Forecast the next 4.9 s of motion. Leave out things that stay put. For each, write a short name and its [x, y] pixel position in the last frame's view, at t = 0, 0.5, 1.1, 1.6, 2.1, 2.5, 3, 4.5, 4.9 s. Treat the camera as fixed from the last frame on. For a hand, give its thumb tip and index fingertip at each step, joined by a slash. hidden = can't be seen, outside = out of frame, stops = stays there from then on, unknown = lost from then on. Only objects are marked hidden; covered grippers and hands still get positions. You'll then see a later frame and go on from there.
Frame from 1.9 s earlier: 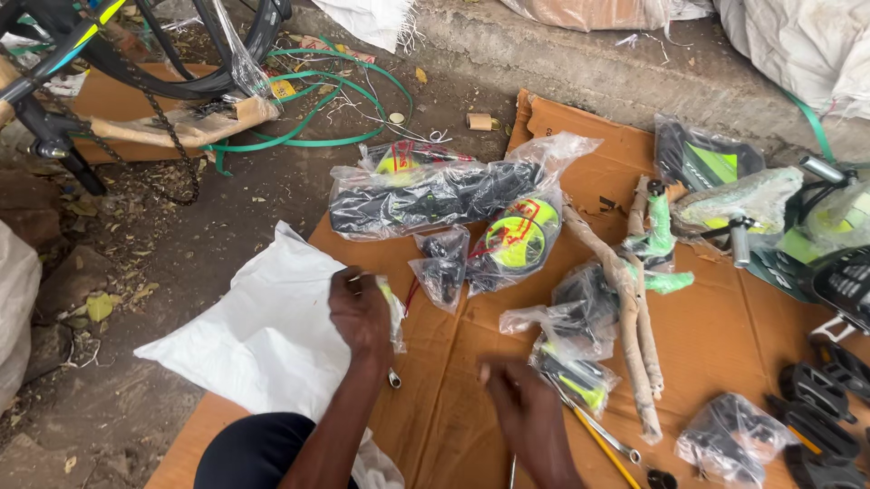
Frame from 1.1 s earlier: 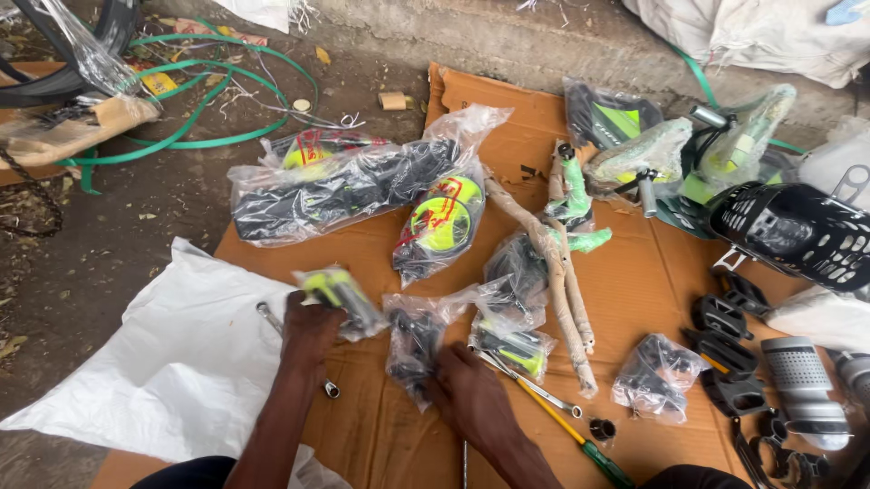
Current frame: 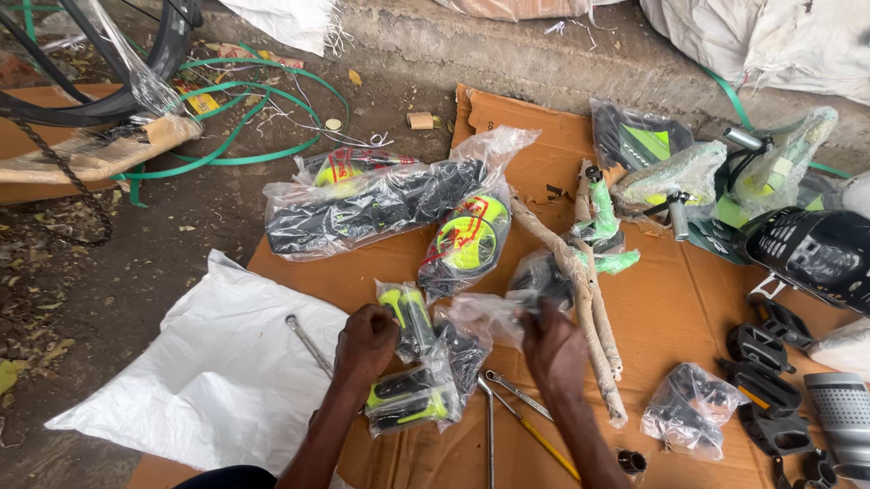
bagged black and neon pedal: [408, 319] [391, 362] stops
short black mudguard with neon patch: [541, 285] [586, 227] [492, 374] [457, 386] [457, 394] [468, 397] [481, 385] [465, 400] [486, 410]
long black mudguard with struts: hidden [661, 219] [526, 364] [468, 404] [470, 412] [483, 413] [498, 400] [478, 394] [505, 406]
long clear plastic bag: [517, 302] [637, 206] [519, 340] [449, 352] [449, 376] [463, 371] [479, 367] [470, 385] [493, 413]
left hand: [395, 322]/[390, 319] [369, 294]/[383, 289] [492, 396]/[500, 340] [464, 348]/[460, 340] [467, 349]/[462, 350] [486, 376]/[488, 383] [453, 353]/[432, 369] [376, 321]/[362, 317] [486, 360]/[466, 347]
right hand: [525, 309]/[534, 299] outside/[820, 105] [629, 229]/[623, 221] [481, 407]/[489, 373] [468, 355]/[467, 350] [508, 333]/[509, 337] [541, 350]/[533, 341] [572, 364]/[564, 363] [566, 357]/[553, 360]

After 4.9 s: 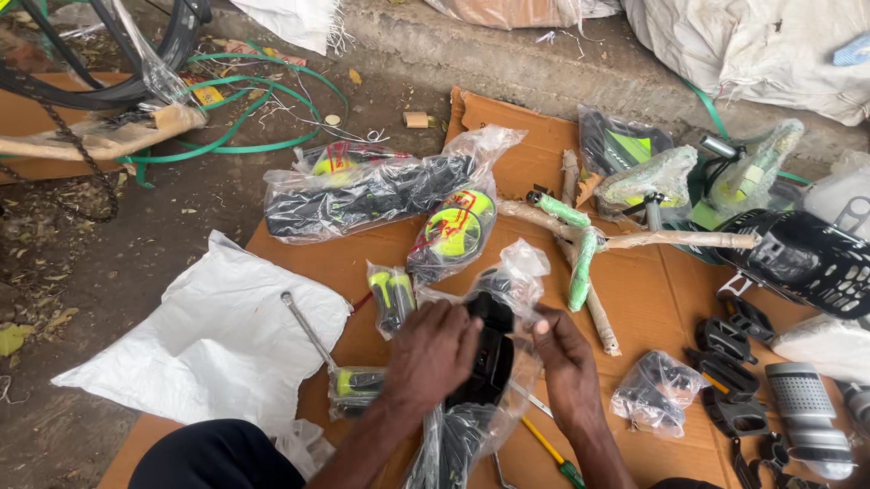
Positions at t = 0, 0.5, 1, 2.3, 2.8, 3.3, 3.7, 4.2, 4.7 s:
short black mudguard with neon patch: [470, 380] [472, 385] [421, 315] [378, 308] [408, 340] [434, 355] [440, 378] stops
long black mudguard with struts: [487, 367] [494, 351] [452, 348] [427, 329] [464, 365] [477, 361] [481, 364] [479, 363] [484, 377]
long clear plastic bag: [476, 374] [483, 364] [506, 388] outside outside [354, 469] stops
left hand: [471, 326]/[455, 315] [519, 385]/[470, 303] [444, 307]/[412, 263] [386, 241]/[396, 237] [413, 275]/[401, 264] [434, 295]/[433, 289] [426, 298]/[389, 293] [439, 320]/[441, 308] [435, 320]/[439, 313]
right hand: [543, 324]/[532, 328] [505, 280]/[549, 251] [555, 334]/[564, 329] outside/[298, 469] outside/[311, 460] [462, 373]/[472, 356] [450, 327]/[453, 324] [452, 315]/[447, 319] [451, 310]/[443, 309]

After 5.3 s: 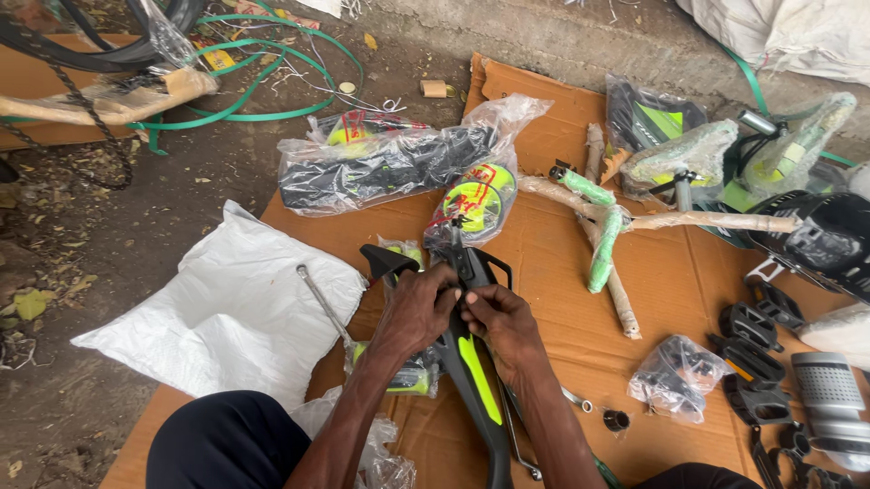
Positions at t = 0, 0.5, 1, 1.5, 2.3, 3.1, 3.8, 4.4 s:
short black mudguard with neon patch: [459, 356] [455, 354] [448, 354] [442, 359] [442, 361] [435, 363] stops
left hand: [447, 292]/[450, 279] [426, 292]/[435, 288] [410, 284]/[423, 273] [421, 301]/[431, 296] [412, 268]/[412, 269] [467, 282]/[469, 298] [474, 289]/[465, 314] [476, 298]/[472, 319]
right hand: [467, 294]/[464, 295] [450, 302]/[452, 299] [445, 310]/[451, 304] [443, 312]/[445, 307] [442, 316]/[444, 309] [496, 302]/[494, 284] [500, 307]/[501, 292] [506, 312]/[504, 300]

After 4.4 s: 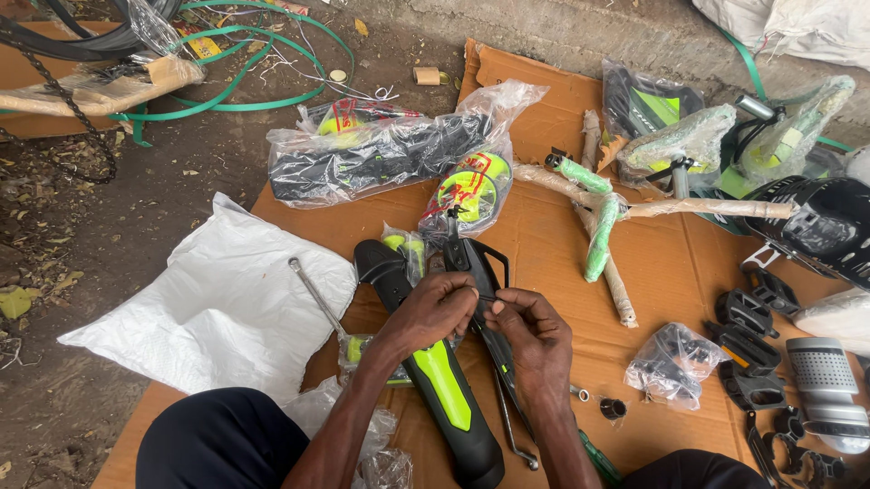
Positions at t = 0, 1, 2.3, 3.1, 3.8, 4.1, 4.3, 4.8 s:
short black mudguard with neon patch: [427, 361] [427, 361] [427, 361] [428, 283] [398, 159] [364, 155] [371, 149] [374, 156]
yellow screwdriver with green handle: [587, 444] [587, 444] [587, 444] [575, 393] [566, 351] [478, 325] [450, 339] [443, 337]
left hand: [468, 294]/[465, 316] [481, 303]/[470, 324] [471, 299]/[476, 270] [407, 237]/[406, 228] [409, 206]/[396, 183] [398, 203]/[382, 183] [398, 203]/[377, 170] [400, 205]/[387, 190]
right hand: [499, 308]/[497, 296] [549, 297]/[515, 298] [577, 328]/[575, 323] [586, 456]/[591, 419] [586, 416]/[590, 372] [516, 403]/[533, 359] [492, 408]/[502, 355] [478, 408]/[492, 358]

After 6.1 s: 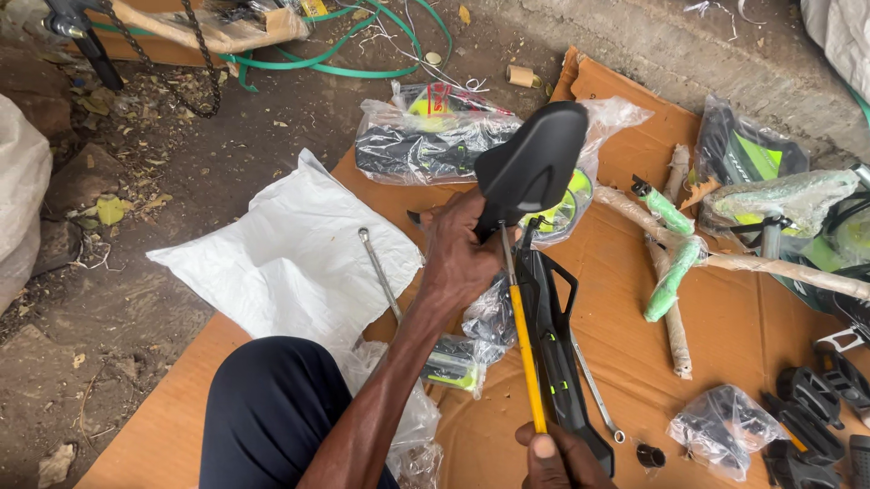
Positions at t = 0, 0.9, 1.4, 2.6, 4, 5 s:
short black mudguard with neon patch: [523, 174] [504, 159] [512, 165] [531, 175] [776, 343] [799, 355]
yellow screwdriver with green handle: [527, 360] [526, 349] [523, 347] [510, 360] [496, 414] [496, 414]
left hand: [517, 233]/[514, 204] [517, 238]/[503, 181] [516, 245]/[506, 185] [523, 255]/[521, 201] [489, 239]/[485, 235] [510, 234]/[511, 237]
right hand: [542, 440]/[532, 434] [536, 417]/[559, 382] [535, 417]/[558, 388] [516, 435]/[511, 435] [738, 329]/[832, 329] [557, 341]/[561, 322]

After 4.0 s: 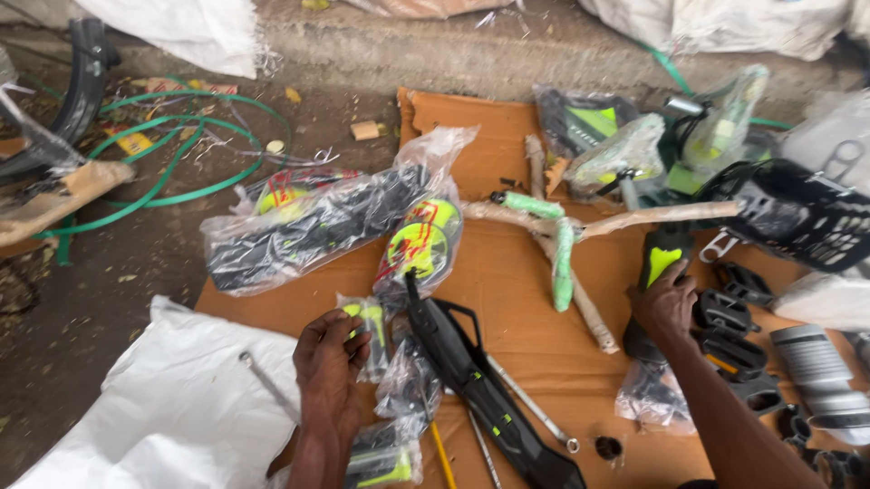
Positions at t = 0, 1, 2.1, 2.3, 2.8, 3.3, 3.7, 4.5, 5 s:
long black mudguard with struts: [480, 390] [466, 387] [315, 331] [330, 347] [320, 357] [323, 347] [317, 350] [316, 345] [283, 342]
left hand: [344, 320]/[341, 316] [342, 319]/[355, 314] [405, 414]/[408, 391] [416, 434]/[422, 397] [413, 451]/[416, 436] [407, 441]/[418, 425] [406, 429]/[414, 415] [403, 425]/[410, 400] [346, 374]/[355, 376]
right hand: [624, 286]/[691, 255] [441, 400]/[440, 377] [446, 419]/[441, 399] [435, 420]/[435, 410] [444, 431]/[438, 413] [443, 401]/[435, 391] [433, 409]/[428, 392] [429, 399]/[426, 396] [488, 402]/[486, 394]

